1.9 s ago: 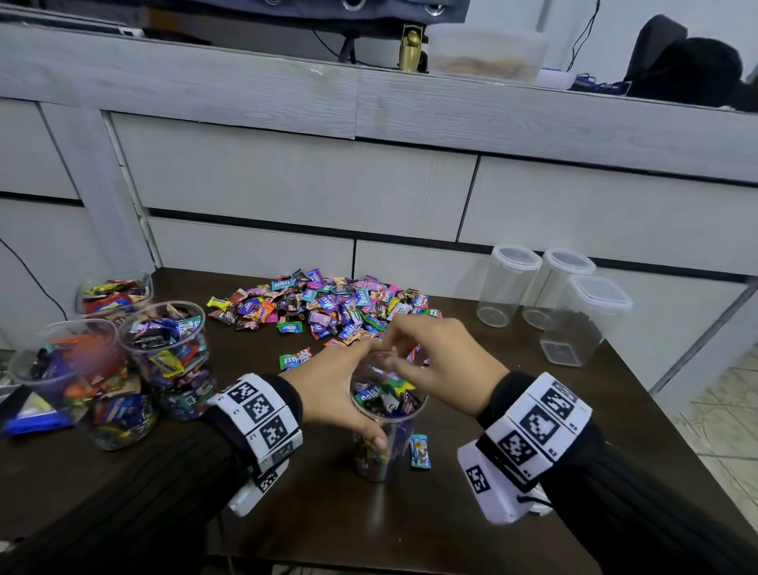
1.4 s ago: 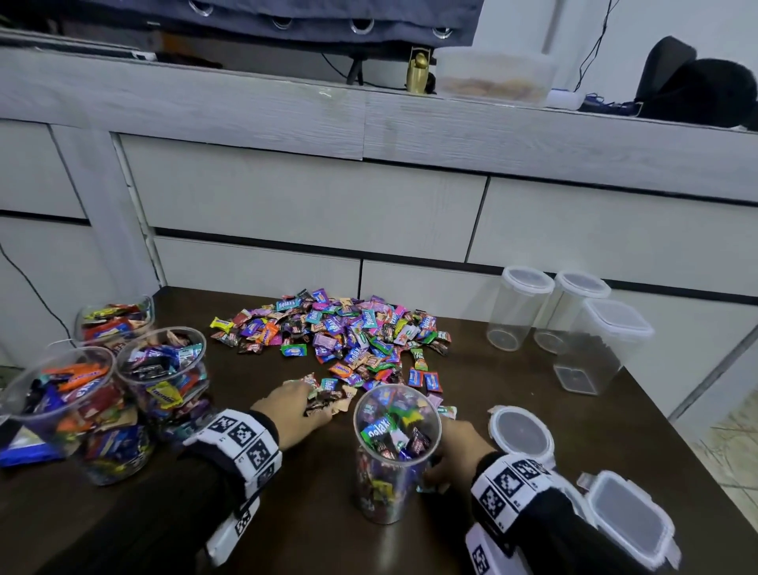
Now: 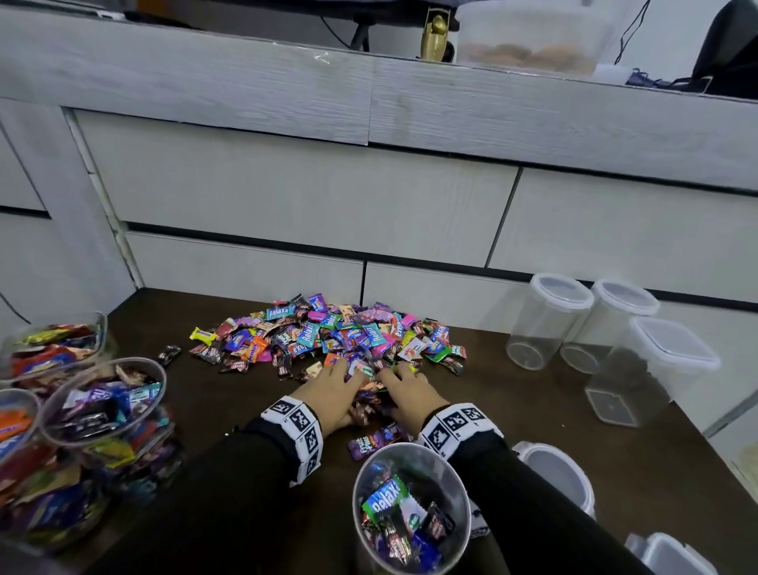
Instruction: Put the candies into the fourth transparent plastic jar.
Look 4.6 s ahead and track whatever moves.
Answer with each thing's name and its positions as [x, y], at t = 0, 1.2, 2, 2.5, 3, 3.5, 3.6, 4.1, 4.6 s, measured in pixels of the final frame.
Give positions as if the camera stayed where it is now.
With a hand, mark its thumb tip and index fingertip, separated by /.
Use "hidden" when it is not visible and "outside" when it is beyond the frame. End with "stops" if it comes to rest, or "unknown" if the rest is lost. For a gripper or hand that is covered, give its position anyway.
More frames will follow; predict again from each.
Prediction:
round clear plastic jar: [410, 516] [410, 516] [410, 516] [410, 516] [410, 516] [400, 503] [399, 503] [395, 514] [395, 514]
handful of wrapped candies: [351, 382] [395, 397] [426, 496] [430, 495] [423, 508] [411, 500] [408, 498] [400, 516] [398, 512]
handful of wrapped candies: [386, 385] [454, 380] [442, 407] [449, 405] [466, 402] [463, 364] [428, 398] [396, 442] [393, 448]
left hand: [356, 415]/[361, 372] [432, 410]/[421, 369] [447, 528]/[447, 458] [458, 528]/[442, 451] [462, 528]/[468, 470] outside/[421, 410] outside/[412, 410] outside/[432, 479] outside/[432, 461]
right hand: [385, 410]/[376, 376] [441, 394]/[442, 359] [430, 429]/[430, 392] [441, 424]/[440, 376] [457, 419]/[457, 380] [440, 379]/[448, 363] [407, 409]/[407, 388] [387, 459]/[383, 420] [385, 464]/[375, 423]

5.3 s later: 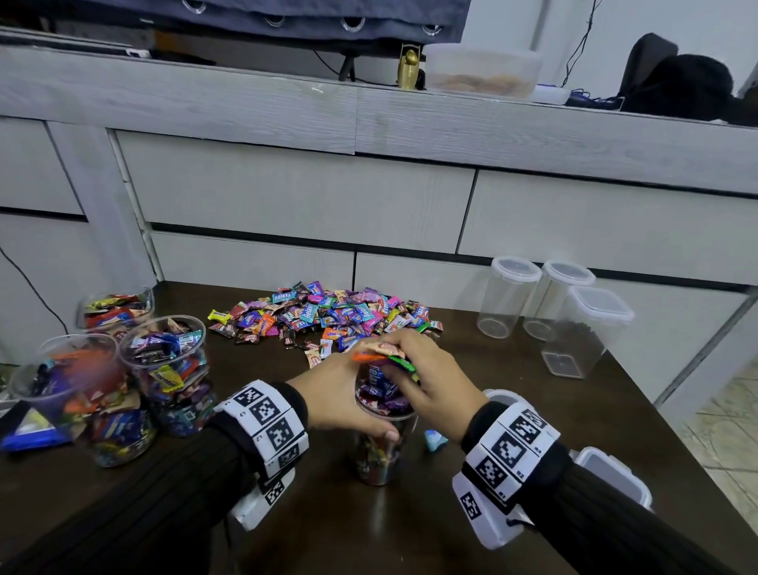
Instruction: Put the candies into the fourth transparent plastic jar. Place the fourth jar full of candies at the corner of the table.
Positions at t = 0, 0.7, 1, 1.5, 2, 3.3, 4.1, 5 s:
round clear plastic jar: [383, 427] [382, 427] [381, 426] [381, 428] [381, 428] [206, 435] [177, 421] [177, 421]
rectangular clear plastic jar: [584, 334] [584, 334] [584, 334] [584, 334] [584, 334] [584, 334] [609, 327] [540, 319]
rectangular clip-on lid: [600, 302] [600, 302] [600, 302] [600, 302] [600, 302] [600, 302] [610, 303] [560, 287]
handful of wrapped candies: [384, 357] [384, 380] [385, 381] [382, 385] [380, 386] [195, 402] [170, 401] [170, 401]
left hand: [399, 431]/[398, 355] [397, 438]/[395, 341] [397, 438]/[392, 340] [397, 437]/[395, 344] [394, 440]/[398, 343] [222, 426]/[241, 355] [388, 419]/[388, 387] [373, 439]/[379, 395]
right hand: [384, 366]/[373, 343] [379, 396]/[365, 348] [385, 383]/[372, 344] [376, 382]/[375, 366] [375, 392]/[371, 382] [428, 441]/[438, 409] [525, 326]/[534, 299] [545, 313]/[577, 293]

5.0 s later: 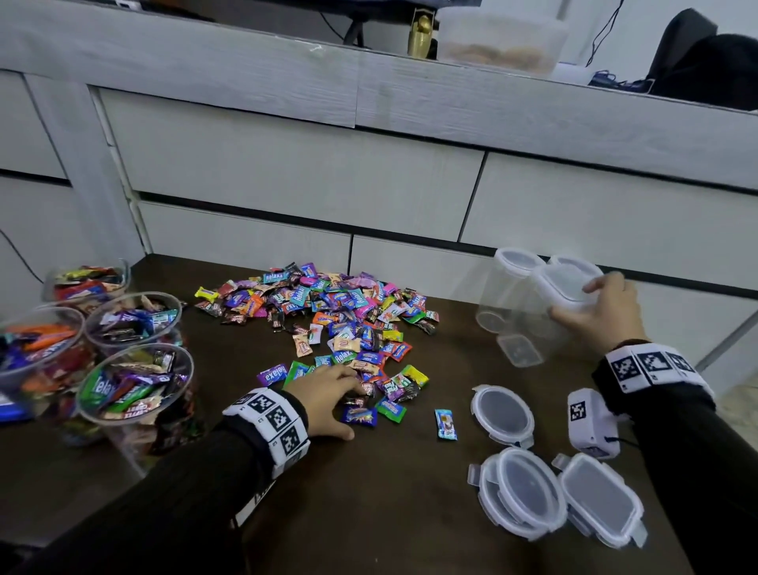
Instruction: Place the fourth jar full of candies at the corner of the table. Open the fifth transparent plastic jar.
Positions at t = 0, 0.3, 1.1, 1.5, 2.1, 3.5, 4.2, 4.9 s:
rectangular clear plastic jar: [542, 318] [425, 372] [362, 435] [363, 437] [364, 432] [366, 440] [373, 434] [375, 427]
rectangular clip-on lid: [566, 285] [442, 324] [362, 402] [365, 404] [367, 401] [372, 406] [378, 402] [380, 396]
left hand: [357, 432]/[367, 386] [355, 433]/[364, 375] [371, 461]/[373, 368] [366, 459]/[372, 375] [369, 458]/[375, 373] [355, 458]/[349, 375] [379, 472]/[374, 372] [384, 467]/[375, 368]
right hand: [547, 311]/[584, 291] [446, 369]/[467, 326] [375, 360]/[388, 361] [361, 335]/[368, 361] [364, 322]/[373, 347] [392, 403]/[405, 347] [382, 374]/[407, 375] [382, 365]/[419, 396]

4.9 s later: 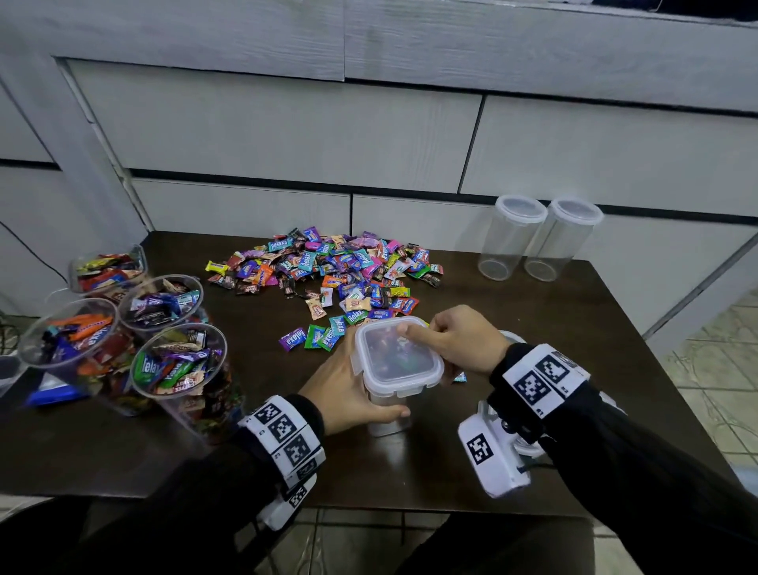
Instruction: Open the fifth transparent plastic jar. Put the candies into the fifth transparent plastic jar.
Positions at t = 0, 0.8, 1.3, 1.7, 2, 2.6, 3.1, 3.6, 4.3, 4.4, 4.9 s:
rectangular clear plastic jar: [394, 379] [401, 388] [405, 375] [405, 375] [400, 377] [406, 374] [408, 375] [413, 387] stops
rectangular clip-on lid: [398, 354] [409, 358] [410, 348] [410, 349] [401, 353] [572, 382] [593, 408] [593, 408] hidden hidden hidden
pile of wrapped candies: [334, 269] [334, 269] [334, 269] [334, 269] [334, 269] [334, 269] [334, 269] [334, 269] [348, 270] stops
left hand: [405, 411]/[389, 327] [414, 409]/[413, 336] [429, 393]/[404, 322] [430, 392]/[405, 321] [417, 389]/[406, 330] [428, 396]/[403, 331] [409, 397]/[404, 320] [355, 343]/[315, 314] [274, 266]/[219, 266] [263, 261]/[206, 271] [285, 249]/[238, 253]
right hand: [396, 325]/[431, 349] [399, 308]/[417, 326] [403, 315]/[423, 318] [405, 319]/[429, 316] [369, 388]/[368, 317] [542, 410]/[559, 354] [554, 428]/[560, 355] [437, 361]/[454, 338] [398, 299]/[408, 283] [397, 298]/[407, 283] [382, 276]/[418, 249]

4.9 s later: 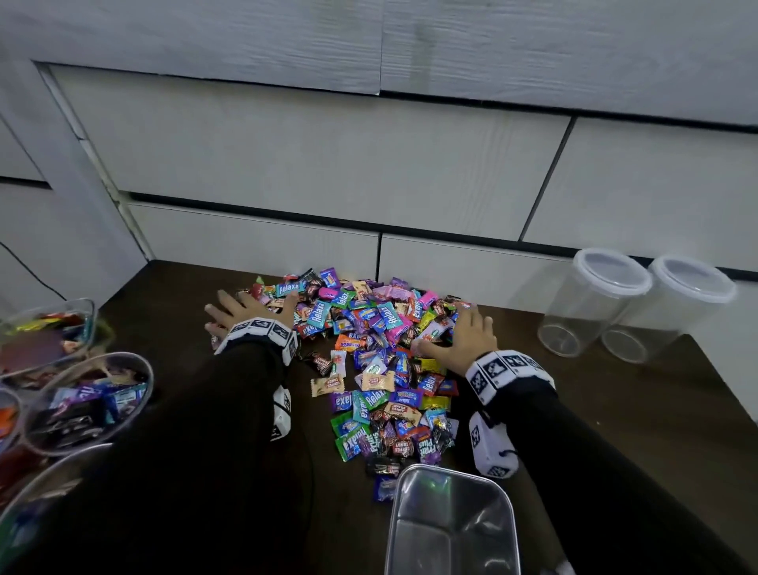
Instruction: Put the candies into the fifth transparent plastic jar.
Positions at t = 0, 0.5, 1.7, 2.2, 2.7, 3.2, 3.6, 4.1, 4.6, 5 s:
pile of wrapped candies: [370, 340] [375, 343] [384, 397] hidden hidden hidden hidden hidden hidden hidden
handful of wrapped candies: hidden hidden [372, 350] [413, 309] [522, 489] [540, 544] [517, 505] [519, 535] [489, 542] outside
handful of wrapped candies: hidden hidden [447, 357] [481, 355] [522, 375] [510, 385] [513, 384] [514, 383] stops
left hand: [295, 295]/[239, 296] [338, 295]/[308, 284] [387, 348]/[367, 336] [439, 305]/[430, 318] [562, 502]/[564, 526] [587, 574]/outside [550, 529]/[536, 497] [557, 562]/[522, 530] [540, 548]/[503, 519] [550, 571]/[504, 529]
right hand: [412, 341]/[460, 305] [386, 339]/[417, 291] [440, 388]/[438, 364] [468, 383]/[472, 364] [501, 412]/[505, 398] [497, 414]/[505, 400] [500, 413]/[507, 404] [503, 411]/[508, 402] [502, 412]/[512, 406] [506, 409]/[514, 403]

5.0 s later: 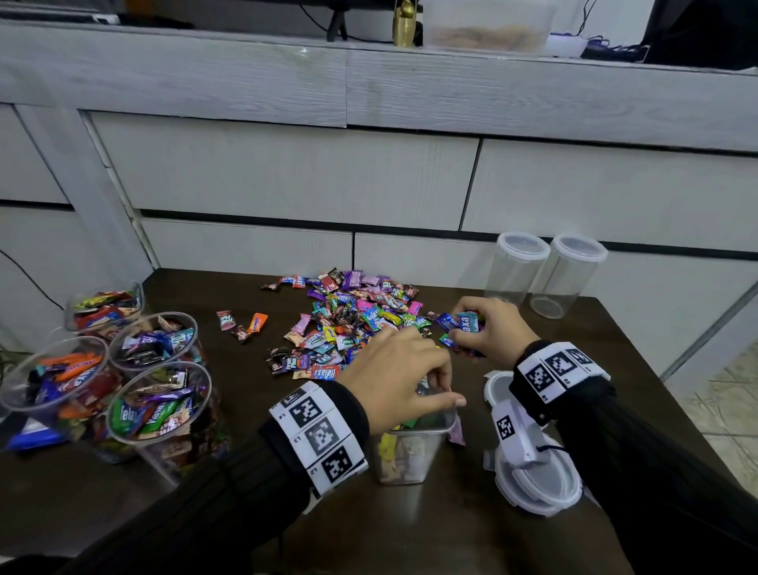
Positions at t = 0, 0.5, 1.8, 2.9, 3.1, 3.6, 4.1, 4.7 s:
rectangular clear plastic jar: [411, 441] [413, 421] [405, 424] [409, 412] stops
pile of wrapped candies: [352, 319] [352, 319] [352, 319] [352, 319] [368, 306] [361, 289] [356, 284] [367, 289]
handful of wrapped candies: [461, 322] [451, 306] [397, 356] [400, 413] stops
left hand: [468, 397]/[444, 385] [433, 445]/[423, 348] [420, 434]/[413, 349] [339, 314]/[318, 313] [356, 342]/[303, 329] [373, 382]/[348, 316] [377, 365]/[356, 317] [363, 335]/[345, 317]
right hand: [449, 334]/[453, 327] [432, 320]/[440, 309] [369, 361]/[380, 350] [429, 361]/[458, 323] [425, 379]/[452, 345] [370, 355]/[396, 305] [372, 362]/[378, 308] [411, 333]/[405, 314]

